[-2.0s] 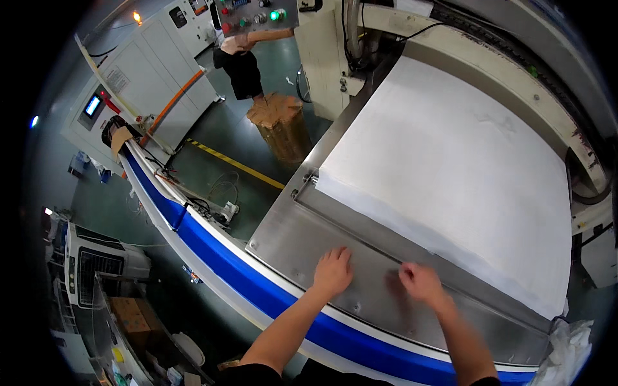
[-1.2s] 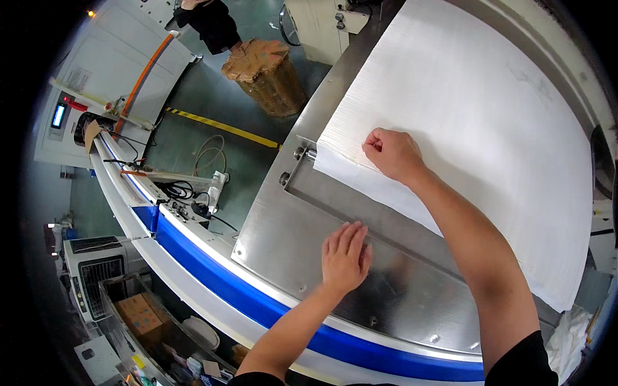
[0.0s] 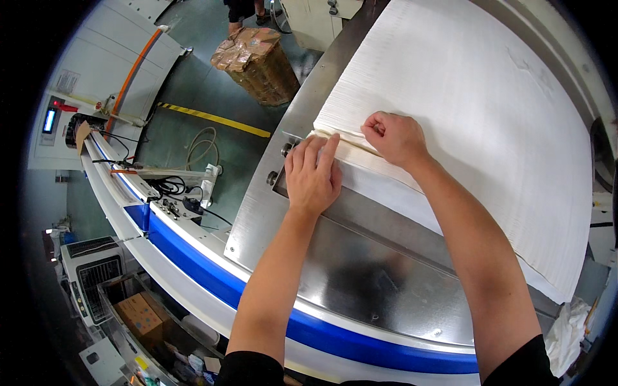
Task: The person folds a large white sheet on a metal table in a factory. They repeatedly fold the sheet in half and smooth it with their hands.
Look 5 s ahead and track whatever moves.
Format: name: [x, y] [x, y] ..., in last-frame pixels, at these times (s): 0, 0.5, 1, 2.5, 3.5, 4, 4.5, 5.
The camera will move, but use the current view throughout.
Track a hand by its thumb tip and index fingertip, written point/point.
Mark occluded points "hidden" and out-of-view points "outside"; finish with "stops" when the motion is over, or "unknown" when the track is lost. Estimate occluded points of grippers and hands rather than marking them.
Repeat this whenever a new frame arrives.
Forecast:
white pleated paper strip: [415, 183] [413, 191] [468, 230] [427, 208] [442, 224] [493, 258] [506, 273] [526, 275]
left hand: [333, 162]/[336, 138] [330, 169]/[332, 150] [313, 177]/[319, 154] [325, 171]/[332, 154] [318, 188]/[325, 169] [297, 164]/[306, 154] [256, 148]/[261, 140] [261, 150]/[271, 142]
right hand: [368, 129]/[372, 130] [367, 131]/[370, 131] [425, 199]/[428, 203] [375, 160]/[377, 156] [385, 199]/[390, 197] [544, 277]/[537, 284] [555, 304]/[554, 303] [568, 314]/[568, 308]

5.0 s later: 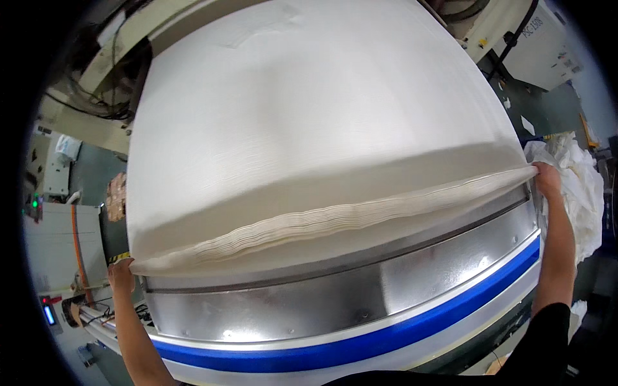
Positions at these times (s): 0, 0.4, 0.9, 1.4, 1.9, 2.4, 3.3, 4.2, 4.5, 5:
white pleated paper strip: [333, 222] [354, 311] [317, 348] hidden hidden hidden hidden hidden hidden hidden
white pleated paper strip: hidden hidden hidden hidden hidden hidden [218, 226] [220, 227] [245, 232] [315, 220]
left hand: [128, 270]/[131, 262] [149, 329]/[144, 319] [283, 342]/[266, 306] [235, 320]/[236, 313] [224, 298]/[216, 289] [211, 286]/[200, 275] [157, 253]/[147, 242] [161, 262]/[151, 254] [157, 271]/[151, 258] [148, 259]/[150, 255]
right hand: [540, 172]/[535, 165] [541, 226]/[538, 220] [305, 377]/[291, 340] [554, 300]/[551, 301] [278, 288]/[282, 279] [159, 235]/[162, 231] [154, 229]/[159, 225] [151, 234]/[156, 230] [216, 238]/[229, 233] [454, 170]/[459, 180]

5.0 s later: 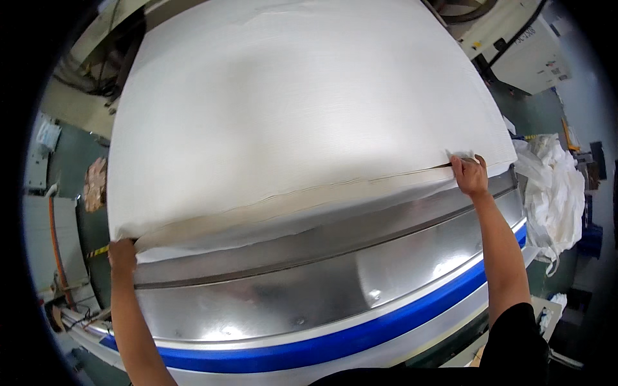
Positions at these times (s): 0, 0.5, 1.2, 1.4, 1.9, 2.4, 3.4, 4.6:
white pleated paper strip: [314, 205] [354, 215] [334, 241] [345, 305] [341, 341] [348, 333] [195, 364] [195, 364]
left hand: [128, 254]/[130, 248] [120, 252]/[122, 252] [100, 293]/[104, 283] [133, 347]/[137, 338] [172, 360]/[168, 360] [168, 346]/[162, 337] [221, 329]/[214, 320] [143, 253]/[126, 241]
right hand: [454, 158]/[457, 168] [501, 167]/[499, 164] [542, 183]/[538, 172] [536, 220]/[531, 214] [523, 251]/[524, 252] [497, 278]/[493, 266] [422, 278]/[422, 272] [135, 215]/[139, 210]

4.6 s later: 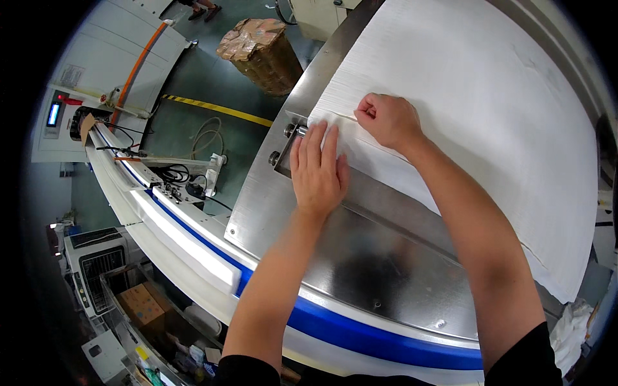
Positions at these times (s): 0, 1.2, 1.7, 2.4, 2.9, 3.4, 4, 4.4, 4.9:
white pleated paper strip: [408, 172] [401, 171] [440, 215] [456, 255] [462, 246] [427, 319] [394, 349] [394, 345] [116, 175]
left hand: [341, 158]/[336, 129] [334, 149]/[334, 125] [304, 160]/[317, 134] [259, 120]/[261, 120] [259, 124]/[270, 118] [193, 236]/[203, 228] [213, 262]/[206, 260] [212, 238]/[211, 223] [237, 248]/[236, 234]
right hand: [361, 113]/[366, 113] [358, 113]/[362, 113] [496, 225]/[495, 232] [561, 300]/[561, 296] [566, 308]/[566, 301] [550, 352]/[551, 344] [522, 369]/[522, 370] [505, 376]/[506, 368] [496, 361]/[501, 354]

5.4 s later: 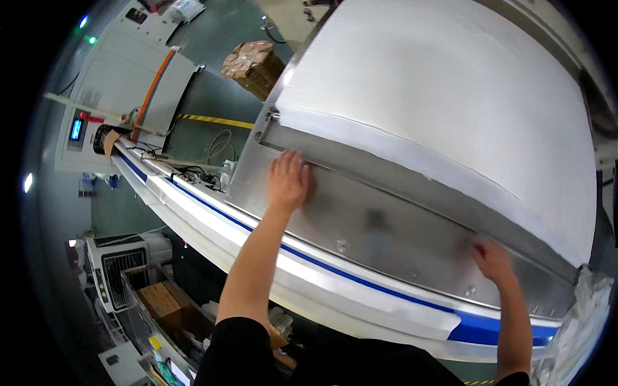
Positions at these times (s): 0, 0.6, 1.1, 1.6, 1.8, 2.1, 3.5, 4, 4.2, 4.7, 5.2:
white pleated paper strip: hidden hidden hidden [374, 146] [374, 149] [406, 166] [459, 216] [413, 301] [400, 323] [370, 313] [407, 316]
left hand: [306, 172]/[298, 156] [321, 167]/[315, 153] [306, 142]/[299, 123] [303, 122]/[298, 107] [300, 130]/[297, 118] [283, 137]/[288, 122] [239, 111]/[247, 109] [202, 213]/[211, 208] [214, 242]/[217, 240] [218, 211]/[214, 210] [238, 211]/[240, 204]
right hand: [474, 252]/[477, 250] [315, 101]/[321, 101] [320, 98]/[324, 98] [319, 97]/[322, 98] [316, 98]/[320, 98] [390, 142]/[397, 146] [588, 275]/[589, 266] [563, 334]/[564, 327] [546, 351]/[546, 348] [539, 354]/[540, 353] [527, 347]/[531, 339]

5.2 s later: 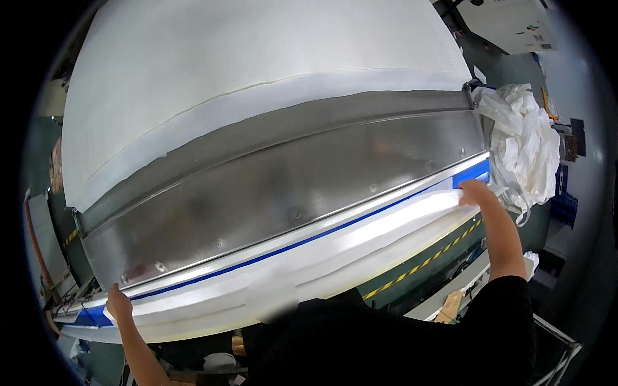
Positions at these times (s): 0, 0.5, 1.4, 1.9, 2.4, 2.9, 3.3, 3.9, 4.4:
white pleated paper strip: [304, 261] [256, 277] [256, 277] [256, 277] [256, 277] [256, 277] hidden hidden hidden
white pleated paper strip: hidden hidden hidden hidden [116, 171] [127, 171] [182, 140] [287, 115] [252, 105]
left hand: [117, 293]/[116, 286] [120, 283]/[117, 275] [122, 222]/[112, 213] [121, 223]/[110, 214] [89, 198]/[78, 188] [93, 210]/[86, 203] [89, 217]/[87, 199] [78, 215]/[80, 213] [67, 227]/[70, 219]
right hand: [465, 204]/[464, 192] [433, 202]/[434, 192] [96, 178]/[100, 172] [85, 171]/[88, 167] [85, 170]/[89, 163] [90, 187]/[94, 181] [277, 83]/[296, 92] [454, 91]/[453, 88] [482, 91]/[476, 83]

